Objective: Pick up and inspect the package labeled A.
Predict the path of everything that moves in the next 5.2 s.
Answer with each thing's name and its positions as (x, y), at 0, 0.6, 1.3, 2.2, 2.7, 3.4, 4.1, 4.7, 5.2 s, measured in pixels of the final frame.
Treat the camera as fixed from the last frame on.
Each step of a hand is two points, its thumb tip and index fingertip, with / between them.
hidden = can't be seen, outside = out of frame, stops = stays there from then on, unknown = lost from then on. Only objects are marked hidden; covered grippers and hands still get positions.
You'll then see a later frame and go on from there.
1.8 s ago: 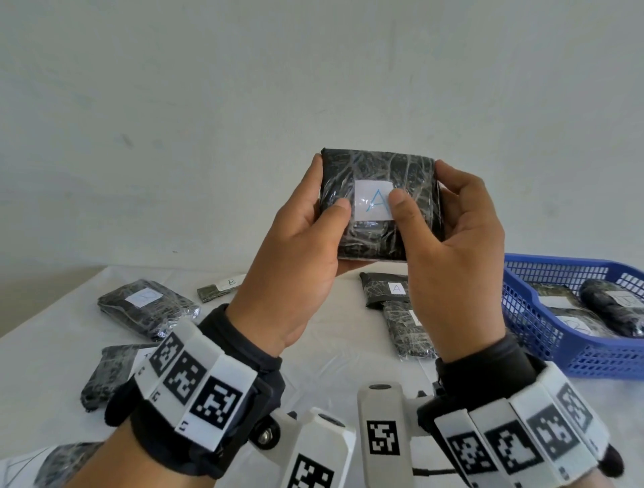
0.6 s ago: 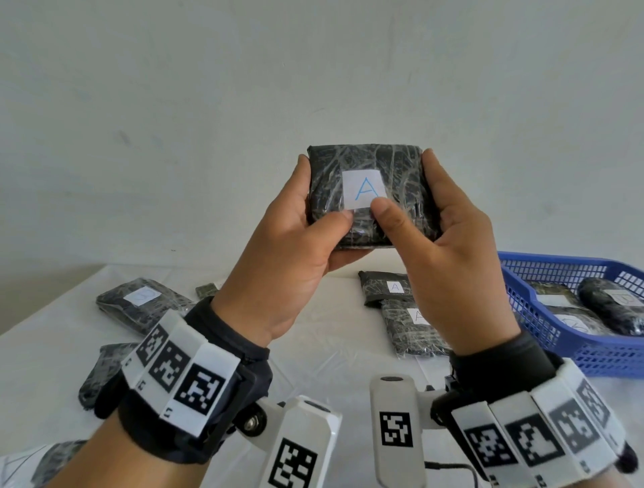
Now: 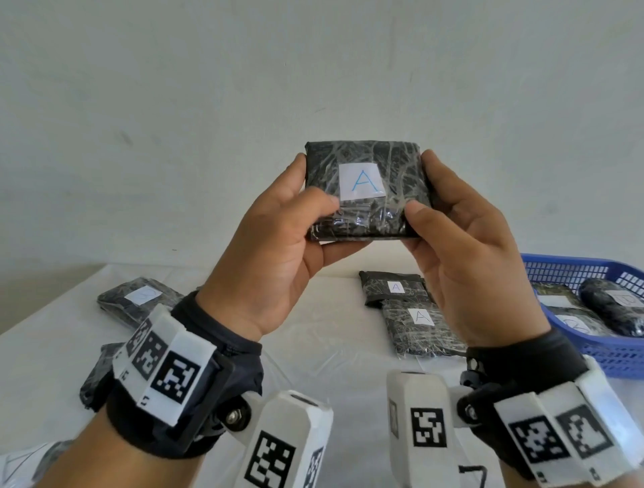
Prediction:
square black wrapped package labeled A: (366, 190) (378, 211) (385, 212) (374, 234) (378, 244) (376, 239) (387, 222) (380, 207) (378, 216)
left hand: (335, 203)/(359, 162) (349, 182)/(353, 207) (365, 178)/(388, 211) (340, 188)/(359, 212) (354, 193)/(358, 224) (340, 210)/(359, 207) (359, 208)/(342, 164) (355, 211)/(323, 155) (348, 222)/(363, 195)
right hand: (411, 208)/(420, 158) (424, 181)/(386, 214) (391, 198)/(377, 210) (401, 187)/(381, 214) (381, 201)/(370, 219) (411, 193)/(385, 214) (395, 190)/(432, 177) (376, 209)/(431, 155) (399, 221)/(428, 166)

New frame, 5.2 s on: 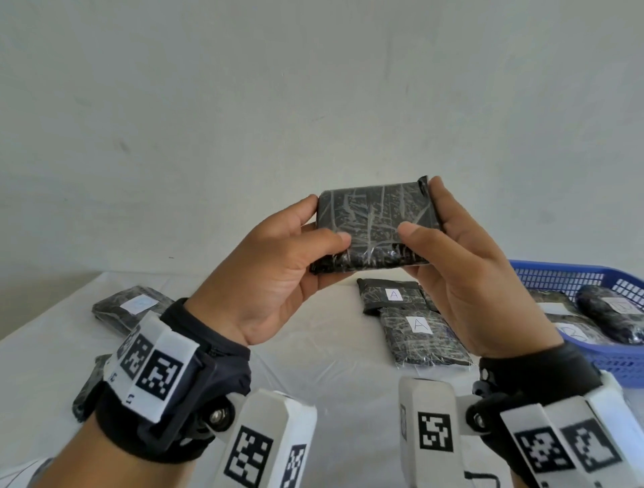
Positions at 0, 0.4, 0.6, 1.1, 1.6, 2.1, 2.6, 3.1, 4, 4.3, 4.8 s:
square black wrapped package labeled A: (376, 226) (387, 230) (384, 230) (376, 226) (366, 218) (370, 234) (371, 232) (378, 248) (370, 226) (376, 226) (374, 272)
left hand: (346, 233)/(361, 206) (352, 235)/(376, 220) (361, 204)/(368, 216) (358, 206)/(376, 229) (322, 185)/(344, 209) (351, 207)/(360, 232) (368, 205)/(379, 225) (351, 231)/(343, 224) (349, 222)/(355, 215) (336, 215)/(351, 215) (331, 244)/(323, 225)
right hand: (397, 232)/(425, 176) (380, 240)/(403, 167) (397, 216)/(389, 221) (393, 200)/(378, 226) (374, 221)/(380, 216) (382, 216)/(383, 205) (380, 217)/(372, 230) (403, 237)/(377, 211) (382, 220)/(376, 218) (412, 220)/(382, 216) (401, 249)/(402, 206)

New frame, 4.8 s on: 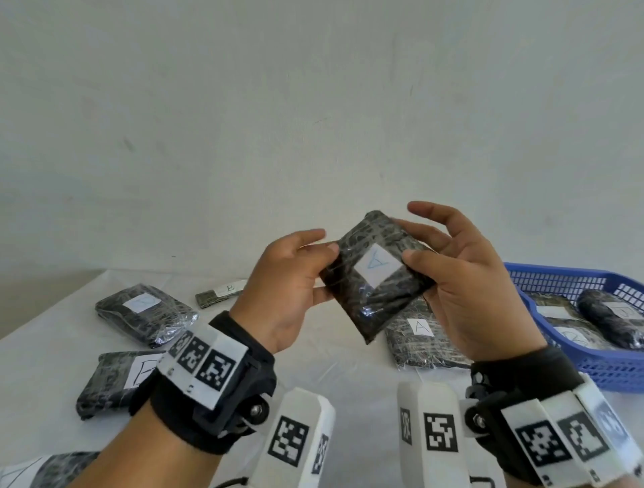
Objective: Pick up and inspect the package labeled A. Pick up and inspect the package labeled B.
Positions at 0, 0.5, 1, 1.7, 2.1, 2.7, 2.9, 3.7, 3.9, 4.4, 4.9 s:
square black wrapped package labeled A: (377, 275) (370, 261) (332, 275) (339, 295) stops
slim dark wrapped package labeled B: (221, 293) (221, 293) hidden hidden (252, 286) (397, 200) (412, 226) (410, 245) (411, 245) stops
left hand: (334, 246)/(326, 227) (366, 276)/(328, 233) (330, 304)/(306, 269) (306, 295)/(294, 275) (240, 304)/(227, 291) (372, 207)/(364, 197) (374, 221)/(371, 222) (363, 224)/(382, 229) (356, 222)/(381, 228) (364, 239)/(384, 226) (383, 235)/(385, 224)
right hand: (405, 252)/(406, 210) (382, 266)/(407, 251) (380, 276)/(380, 293) (333, 302)/(343, 308) (314, 320)/(333, 329) (439, 217)/(437, 212) (442, 232)/(449, 232) (393, 215)/(442, 227) (392, 216)/(443, 227) (394, 238)/(443, 227) (404, 225)/(437, 230)

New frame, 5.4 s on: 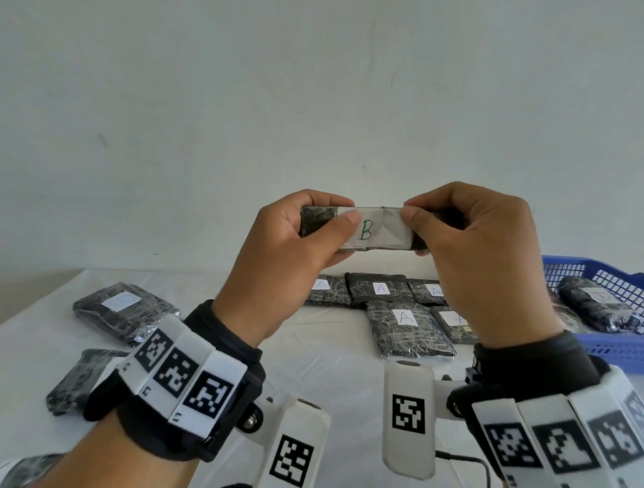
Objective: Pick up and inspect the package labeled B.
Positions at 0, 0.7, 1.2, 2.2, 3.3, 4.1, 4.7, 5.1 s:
slim dark wrapped package labeled B: (376, 228) (360, 213) (372, 215) (372, 211) (366, 196) (363, 193) (365, 206) (363, 199)
left hand: (344, 218)/(354, 213) (319, 201)/(330, 195) (335, 218)/(339, 201) (325, 220)/(336, 193) (308, 181)/(328, 185) (321, 183)/(327, 185) (343, 204)/(329, 193) (313, 179)/(325, 187)
right hand: (406, 208)/(404, 212) (410, 209)/(410, 197) (379, 216)/(412, 201) (416, 220)/(416, 193) (436, 196)/(421, 181) (402, 185)/(414, 170) (377, 198)/(413, 177) (414, 183)/(410, 181)

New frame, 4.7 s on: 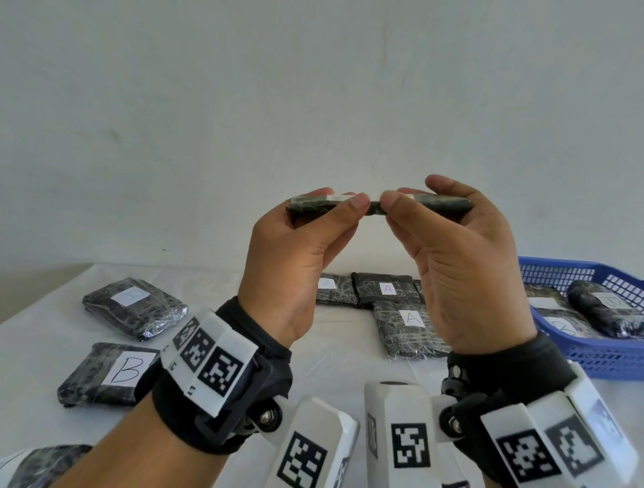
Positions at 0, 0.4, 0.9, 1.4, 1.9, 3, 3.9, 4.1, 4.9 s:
slim dark wrapped package labeled B: (378, 205) (377, 198) (374, 208) (386, 221) (391, 221) (400, 225) (379, 221) (380, 215) (374, 204)
left hand: (357, 203)/(342, 192) (328, 178)/(338, 186) (324, 177)/(337, 197) (315, 183)/(344, 207) (329, 200)/(349, 212) (352, 210)/(372, 215) (343, 216)/(348, 210) (331, 203)/(343, 208) (334, 188)/(345, 197)
right hand: (392, 198)/(426, 177) (428, 184)/(424, 182) (455, 179)/(428, 188) (438, 192)/(419, 208) (447, 195)/(426, 206) (394, 203)/(438, 215) (425, 214)/(411, 200) (435, 208)/(421, 184) (432, 192)/(417, 191)

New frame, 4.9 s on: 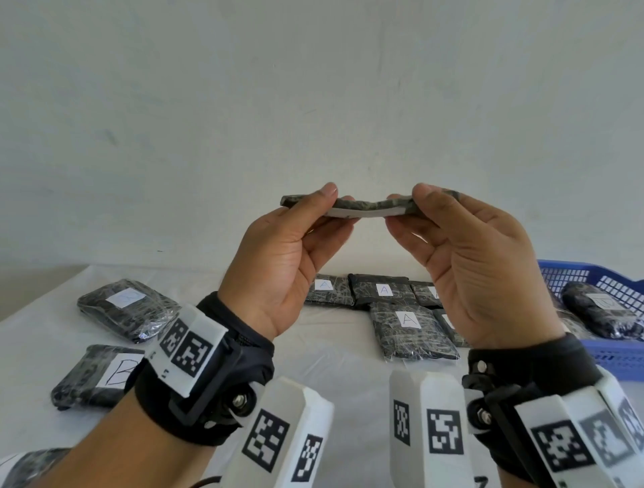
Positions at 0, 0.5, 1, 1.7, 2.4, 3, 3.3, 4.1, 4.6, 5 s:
slim dark wrapped package labeled B: (369, 206) (366, 209) (371, 210) (380, 219) (378, 220) (357, 237) (373, 226) (382, 233) (350, 247) (368, 268)
left hand: (330, 190)/(341, 199) (340, 198)/(339, 195) (322, 183)/(339, 201) (372, 209)/(376, 210) (366, 208)/(374, 218) (349, 248)/(350, 232) (375, 227)/(375, 223) (362, 200)/(361, 230) (343, 235)/(342, 213) (372, 260)/(377, 225)
right hand: (427, 194)/(413, 193) (396, 201)/(410, 188) (381, 203)/(411, 182) (385, 222)/(380, 213) (393, 205)/(380, 220) (374, 224)/(393, 183) (380, 227)/(373, 213) (393, 206)/(384, 219) (361, 269)/(363, 232) (372, 273)/(383, 214)

